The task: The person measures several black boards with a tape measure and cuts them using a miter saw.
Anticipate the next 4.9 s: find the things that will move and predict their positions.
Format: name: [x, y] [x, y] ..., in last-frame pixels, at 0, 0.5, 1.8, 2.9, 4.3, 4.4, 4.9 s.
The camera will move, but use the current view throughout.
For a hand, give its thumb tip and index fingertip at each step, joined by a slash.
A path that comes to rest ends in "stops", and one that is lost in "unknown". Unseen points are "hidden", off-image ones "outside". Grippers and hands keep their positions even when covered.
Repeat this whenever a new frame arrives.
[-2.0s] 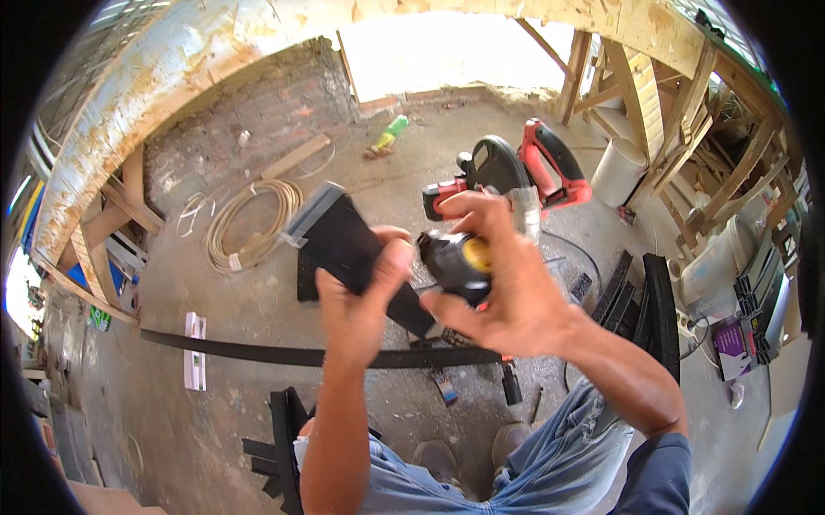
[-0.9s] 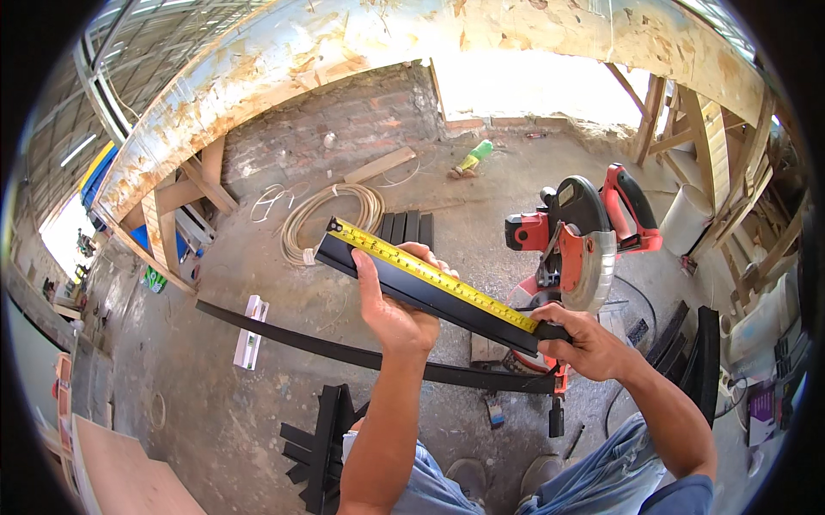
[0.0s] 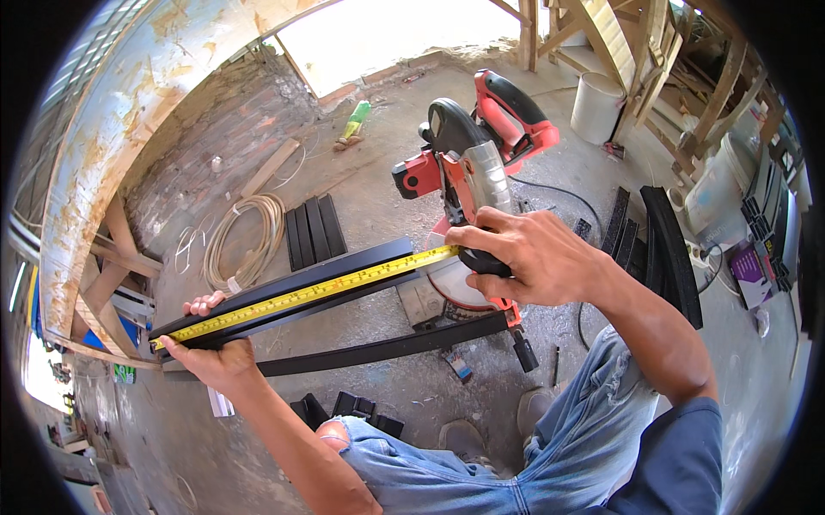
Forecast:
short black board: [286, 297] [281, 298] hidden [300, 289] [407, 289] [408, 290] [402, 294]
black and yellow tape measure: [485, 259] [480, 254] [480, 251] [607, 283] [597, 375] stops
right hand: [479, 282]/[459, 234] [479, 275]/[457, 231] [480, 272]/[455, 225] [595, 296]/[606, 264] [615, 354]/[625, 339] [628, 317]/[637, 302] [493, 70]/[504, 72]

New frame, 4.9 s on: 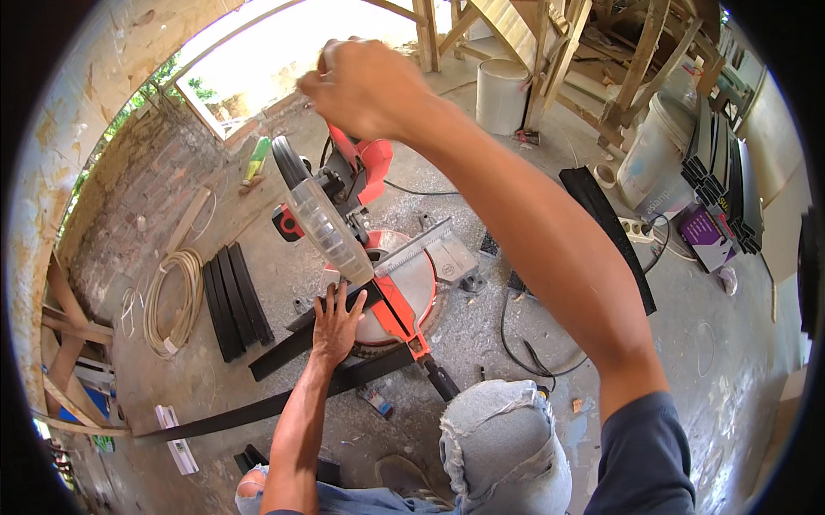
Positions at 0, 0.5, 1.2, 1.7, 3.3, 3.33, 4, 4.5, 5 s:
red and black miter saw: [317, 196] [337, 214] [380, 241] stops
right hand: [312, 91]/[337, 86] [373, 162]/[379, 121] [452, 257]/[472, 211] [452, 252]/[473, 205] [450, 207]/[441, 230] [450, 207]/[441, 231] [467, 192]/[443, 229] [458, 192]/[438, 229] [456, 191]/[438, 230]

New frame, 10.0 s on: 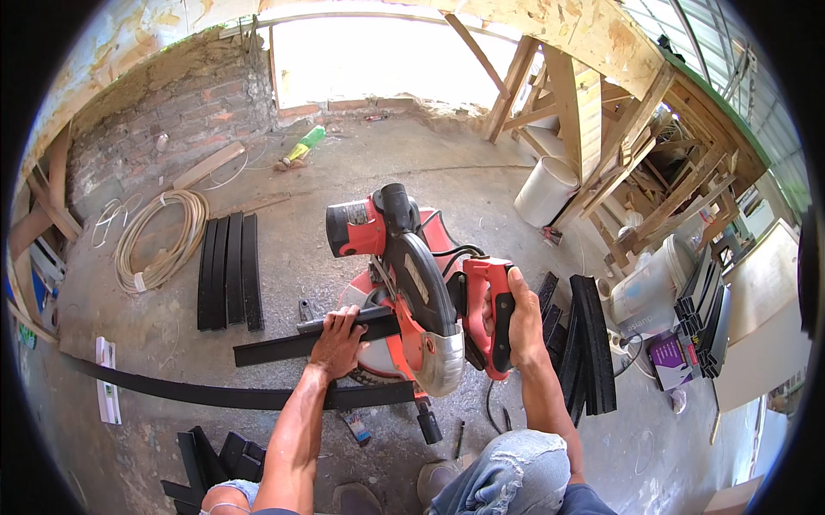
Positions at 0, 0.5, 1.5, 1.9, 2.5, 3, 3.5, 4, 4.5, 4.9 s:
red and black miter saw: [418, 281] [417, 281] [418, 283] [418, 283] [418, 284] [417, 285] [418, 288] [418, 293] [417, 298] [415, 285]

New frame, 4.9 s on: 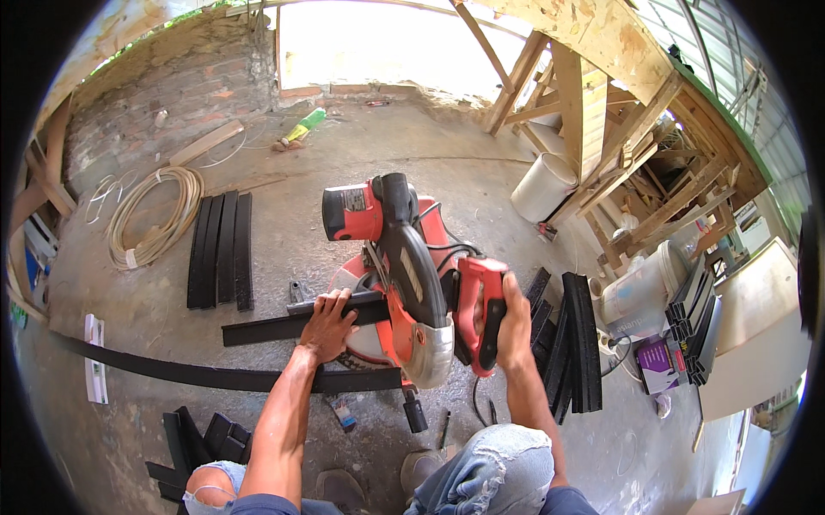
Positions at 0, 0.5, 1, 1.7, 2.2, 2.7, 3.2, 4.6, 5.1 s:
short black board: [305, 326] [306, 325] [308, 321] [319, 320] [227, 276] [149, 287] [163, 268] [262, 337] [271, 345]
black and yellow tape measure: hidden hidden hidden hidden hidden hidden [638, 344] [454, 350] [455, 353]
red and black miter saw: [410, 273] [408, 282] [424, 234] [414, 207] stops
left hand: [356, 331]/[353, 313] [357, 330]/[356, 313] [342, 333]/[342, 310] [295, 324]/[269, 343] [196, 246]/[199, 246] [155, 264]/[153, 251] [181, 252]/[191, 240] [140, 313]/[215, 287] [147, 337]/[224, 300]
right hand: [514, 275]/[481, 299] [509, 316]/[475, 328] [500, 218]/[482, 241] [549, 276]/[534, 267] [490, 438]/[491, 434] [509, 446]/[510, 443] [653, 355]/[635, 301] [451, 359]/[437, 342] [450, 358]/[436, 343]

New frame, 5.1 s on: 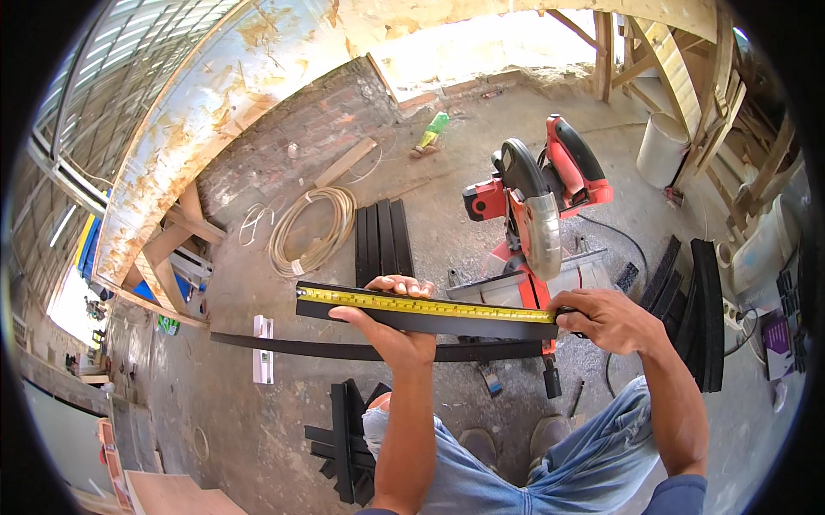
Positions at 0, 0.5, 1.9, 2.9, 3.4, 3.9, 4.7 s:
short black board: [425, 315] [407, 311] [396, 312] [394, 312] [411, 300] [442, 316] [461, 300]
black and yellow tape measure: [570, 317] [580, 307] [580, 310] [579, 310] [632, 288] hidden hidden
left hand: [330, 319]/[389, 288] [284, 317]/[331, 292] [275, 305]/[314, 297] [277, 304]/[312, 295] [301, 304]/[337, 288] [382, 309]/[395, 306] [410, 306]/[411, 304]
right hand: [564, 321]/[556, 309] [574, 313]/[565, 294] [569, 323]/[561, 294] [568, 323]/[563, 297] [627, 304]/[620, 268] [611, 431]/[626, 417] [525, 301]/[535, 280]

